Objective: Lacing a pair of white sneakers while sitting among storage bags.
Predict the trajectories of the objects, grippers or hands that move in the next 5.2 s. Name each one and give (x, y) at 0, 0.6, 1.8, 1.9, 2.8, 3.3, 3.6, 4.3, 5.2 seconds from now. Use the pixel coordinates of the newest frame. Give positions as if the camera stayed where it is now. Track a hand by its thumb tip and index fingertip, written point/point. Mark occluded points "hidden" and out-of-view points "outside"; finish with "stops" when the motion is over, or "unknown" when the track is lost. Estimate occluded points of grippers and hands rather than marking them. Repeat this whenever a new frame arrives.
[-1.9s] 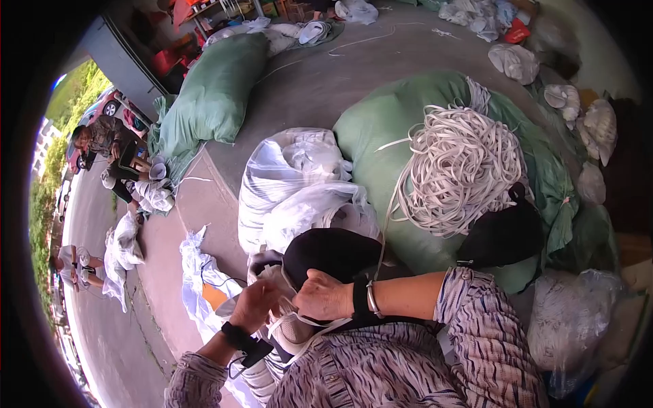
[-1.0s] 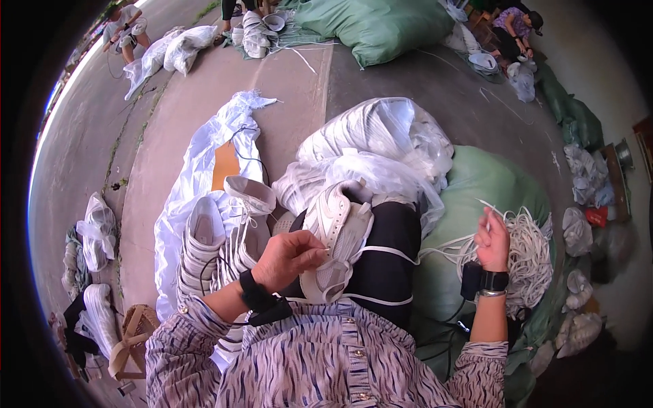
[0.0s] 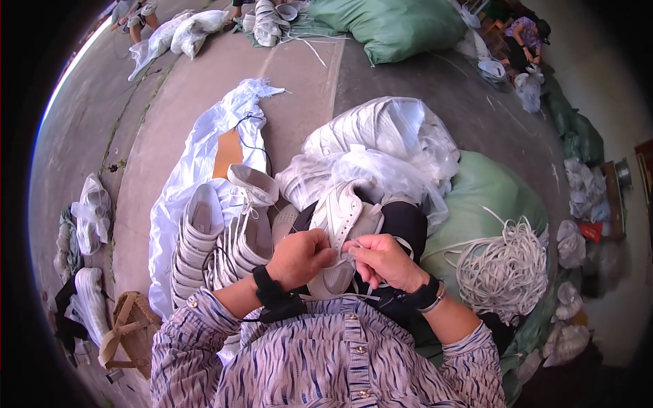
white sneaker: (339, 235) (342, 236) (346, 255) (346, 255) (353, 234) (352, 240) (348, 229) (343, 237) (341, 227)
white shoelace: (345, 257) (341, 257) (392, 235) (393, 234) (397, 215) (485, 243) (508, 246) (362, 245) (362, 247)
left hand: (333, 254)/(321, 255) (331, 249)/(330, 236) (382, 217)/(386, 204) (386, 212)/(392, 210) (348, 268)/(366, 216) (337, 252)/(362, 222) (412, 250)/(417, 250) (332, 263)/(323, 252) (332, 262)/(334, 257)
right hand: (352, 248)/(347, 259) (348, 264)/(336, 256) (404, 193)/(403, 198) (405, 194)/(404, 199) (436, 178)/(414, 178) (652, 207)/outside unknown

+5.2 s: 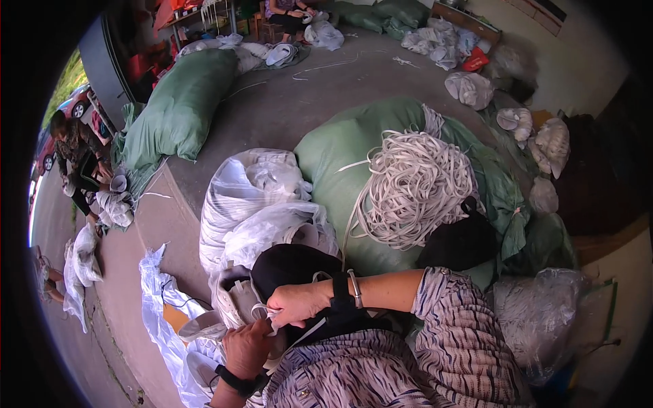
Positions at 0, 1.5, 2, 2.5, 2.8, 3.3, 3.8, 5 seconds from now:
white shoelace: (265, 312) (251, 323) (272, 314) (263, 320) (265, 327) (262, 328) (264, 328) (270, 321)
left hand: (269, 335)/(265, 331) (253, 314)/(251, 311) (124, 401)/(126, 393) (201, 320)/(187, 302) (238, 336)/(244, 340) (234, 330)/(240, 329) (248, 333)/(253, 336) (249, 316)/(253, 311)
right hand: (277, 327)/(287, 325) (256, 338)/(258, 330) (433, 178)/(439, 192) (282, 275)/(271, 273) (285, 317)/(290, 313) (283, 316)/(283, 314) (284, 316)/(283, 314) (275, 311)/(271, 309)

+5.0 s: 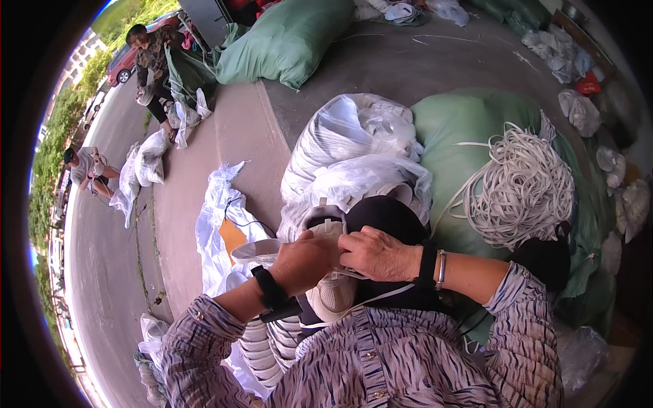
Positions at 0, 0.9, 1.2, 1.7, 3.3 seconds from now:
white shoelace: (345, 272) (354, 280) (346, 276) (346, 275) (320, 253)
left hand: (325, 260)/(330, 256) (336, 262)/(336, 262) (327, 266)/(327, 264) (330, 239)/(331, 246) (312, 242)/(307, 223)
right hand: (355, 264)/(351, 261) (357, 258)/(349, 243) (351, 257)/(339, 238) (363, 259)/(357, 260) (320, 253)/(315, 257)

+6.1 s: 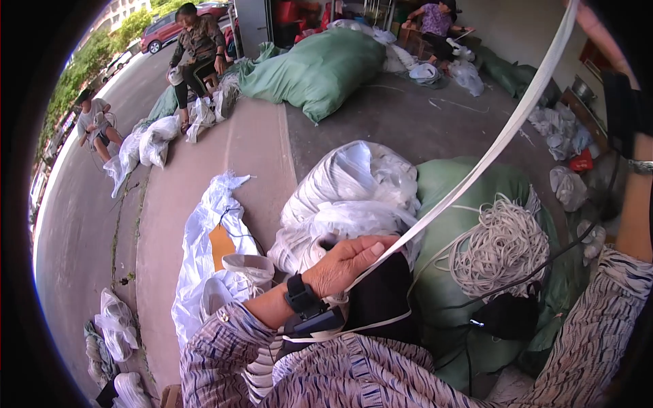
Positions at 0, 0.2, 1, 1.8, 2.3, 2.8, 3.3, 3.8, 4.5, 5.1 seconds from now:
white shoelace: (480, 168) (445, 86) (409, 198) (352, 275) (345, 285) (345, 282) (346, 288) (345, 292) (345, 287) (341, 280)
left hand: (381, 246)/(397, 241) (357, 225)/(385, 227) (342, 273)/(351, 274) (331, 302)/(331, 294) (328, 298)/(328, 290) (318, 298)/(322, 287) (324, 299)/(327, 293) (324, 296)/(325, 289) (320, 303)/(323, 295) (324, 304)/(326, 297)

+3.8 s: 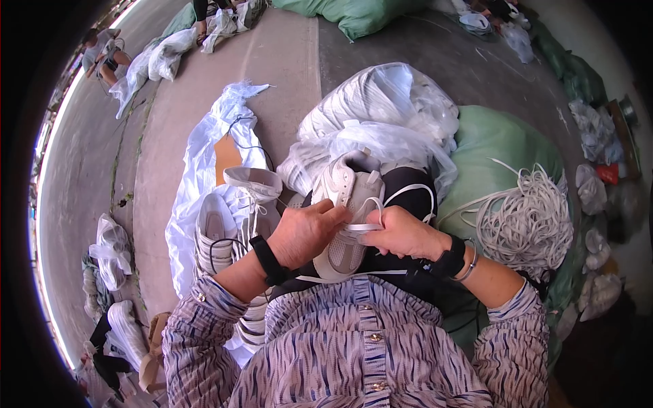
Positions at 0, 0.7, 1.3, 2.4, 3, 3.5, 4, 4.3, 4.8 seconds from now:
white shoelace: (363, 224) (365, 219) (362, 209) (355, 231) (359, 225) (362, 238) (361, 239) (390, 211) (392, 206)
left hand: (338, 226)/(341, 218) (331, 234)/(337, 224) (336, 236)/(339, 227) (342, 243)/(339, 235) (333, 229)/(332, 224) (336, 235)/(347, 223) (345, 228)/(343, 220) (338, 222)/(332, 215) (333, 223)/(331, 216)
right hand: (368, 246)/(373, 245) (367, 224)/(373, 231) (361, 219)/(365, 223) (359, 237)/(361, 234) (372, 238)/(377, 236) (380, 239)/(382, 237) (368, 242)/(371, 239) (407, 206)/(409, 218) (417, 180)/(432, 197)

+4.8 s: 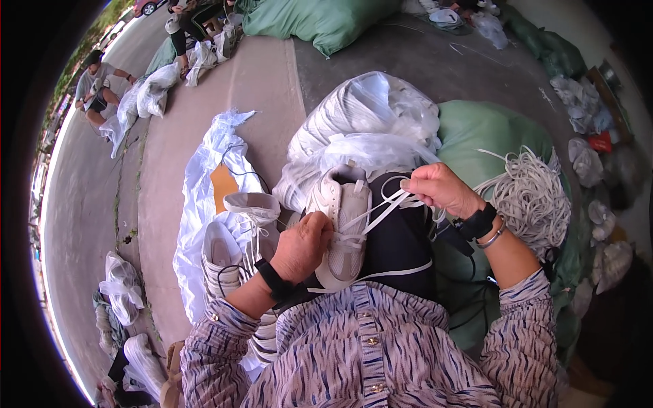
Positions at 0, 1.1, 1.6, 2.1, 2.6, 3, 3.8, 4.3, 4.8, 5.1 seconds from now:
white sneaker: (341, 226) (342, 225) (344, 225) (344, 225) (344, 225) (344, 225) (330, 225) (334, 221) (326, 236) (334, 228)
white shoelace: (380, 211) (365, 205) (359, 216) (355, 228) (355, 230) (348, 229) (334, 240) (336, 235) stops
left hand: (327, 235)/(325, 229) (331, 234)/(329, 223) (347, 225)/(350, 222) (171, 209)/(173, 212) (156, 218)/(167, 222) (313, 210)/(320, 199) (309, 234)/(308, 242) (315, 224)/(313, 232) (324, 219)/(339, 204) (323, 223)/(334, 212)
right hand: (399, 183)/(416, 197) (389, 178)/(416, 171) (384, 172)/(423, 174) (525, 186)/(517, 190) (566, 223)/(565, 217) (383, 209)/(378, 204) (357, 234)/(361, 235) (368, 231)/(365, 230) (361, 229)/(355, 225) (357, 229)/(355, 225)

